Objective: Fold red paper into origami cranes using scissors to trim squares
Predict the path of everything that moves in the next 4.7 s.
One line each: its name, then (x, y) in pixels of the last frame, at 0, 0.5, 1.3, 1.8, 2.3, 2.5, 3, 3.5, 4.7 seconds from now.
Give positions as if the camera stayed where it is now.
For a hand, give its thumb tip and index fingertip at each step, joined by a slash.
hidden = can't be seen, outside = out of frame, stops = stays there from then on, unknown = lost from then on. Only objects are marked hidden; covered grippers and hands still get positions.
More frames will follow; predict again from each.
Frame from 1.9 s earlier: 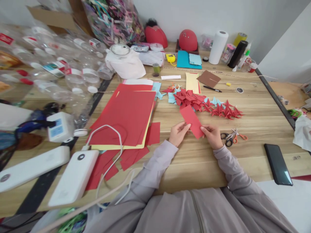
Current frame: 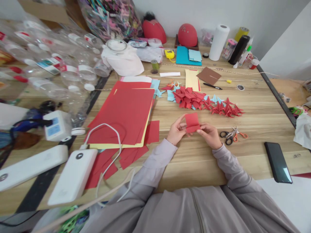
red paper square: (192, 123) (193, 125) (194, 130) (194, 129) (194, 129) (195, 127) (194, 127) (195, 128) (191, 137)
left hand: (192, 129)/(185, 113) (194, 131)/(194, 122) (195, 131)/(194, 123) (194, 129)/(194, 124) (187, 126)/(190, 123) (191, 130)/(192, 126) (191, 127)/(190, 124) (190, 127)/(190, 125) (185, 123)/(183, 122)

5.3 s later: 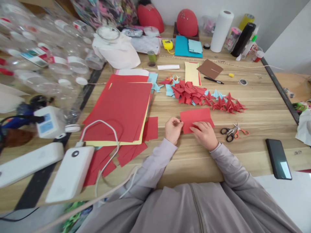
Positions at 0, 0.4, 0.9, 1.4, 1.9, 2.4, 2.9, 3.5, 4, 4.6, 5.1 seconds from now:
left hand: (183, 122)/(179, 123) (182, 131)/(188, 126) (184, 128)/(188, 121) (195, 140)/(193, 128) stops
right hand: (193, 132)/(189, 129) (197, 132)/(194, 133) (202, 124)/(201, 127) (200, 124)/(200, 125) (201, 124)/(198, 121) stops

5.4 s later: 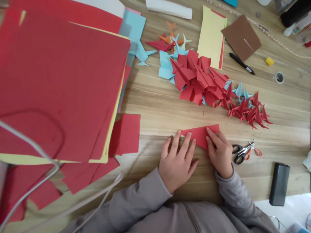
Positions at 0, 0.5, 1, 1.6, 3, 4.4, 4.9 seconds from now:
red paper square: (201, 135) (200, 135) (201, 135) (200, 136) (203, 138) (208, 135) (207, 137)
left hand: (198, 159)/(196, 140) (198, 159)/(196, 140) (199, 159)/(193, 137) (196, 159)/(198, 141) (193, 155)/(199, 141) (192, 130)/(195, 117) (194, 130)/(197, 117)
right hand: (209, 138)/(206, 128) (205, 138)/(205, 129) (207, 137)/(206, 127) (209, 138)/(206, 131) (204, 148)/(206, 132) (197, 152)/(197, 139) (197, 154)/(197, 142)

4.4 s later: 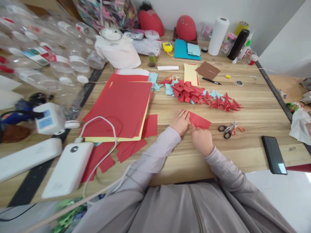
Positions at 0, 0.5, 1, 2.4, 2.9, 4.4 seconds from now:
left hand: (188, 121)/(189, 114) (189, 120)/(189, 113) (195, 126)/(192, 115) (194, 127)/(193, 120) (194, 118)/(190, 112) (186, 128)/(190, 129)
right hand: (192, 130)/(192, 125) (194, 135)/(193, 129) (196, 143)/(194, 136) (197, 144)/(194, 137) (197, 146)/(195, 138) (207, 125)/(201, 123)

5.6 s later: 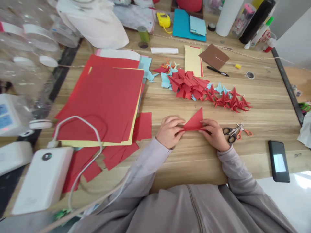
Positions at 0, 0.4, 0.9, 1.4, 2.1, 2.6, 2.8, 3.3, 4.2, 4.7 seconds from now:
left hand: (185, 130)/(186, 132) (183, 127)/(179, 131) (183, 126)/(178, 131) (202, 145)/(198, 128) (202, 145)/(197, 127) (202, 145)/(200, 128) (202, 145)/(200, 129) (201, 145)/(200, 129) (195, 141)/(196, 126) (181, 127)/(183, 118)
right hand: (200, 131)/(200, 131) (200, 126)/(202, 130) (199, 125)/(203, 129) (200, 125)/(203, 129) (208, 123)/(205, 120) (205, 128)/(199, 126) (208, 128)/(200, 122) (204, 131)/(198, 130) (200, 133)/(196, 130) (201, 131)/(197, 129)

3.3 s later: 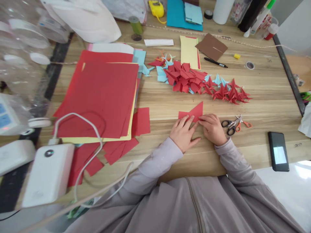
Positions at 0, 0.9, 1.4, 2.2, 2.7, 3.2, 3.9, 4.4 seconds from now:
red paper square: (194, 113) (195, 113) (193, 115) (195, 130) (190, 141) (190, 141) (190, 141) (182, 134)
left hand: (200, 138)/(199, 122) (194, 135)/(195, 119) (180, 121)/(181, 112) (192, 121)/(192, 117) (194, 122)/(192, 125) (185, 114)/(187, 126) (194, 122)/(186, 129) (180, 112)/(172, 122)
right hand: (203, 124)/(196, 124) (199, 126)/(195, 123) (200, 125)/(195, 123) (201, 122)/(198, 123) (191, 128)/(193, 127) (188, 129)/(192, 132) (190, 127)/(193, 129) (191, 128)/(193, 130)

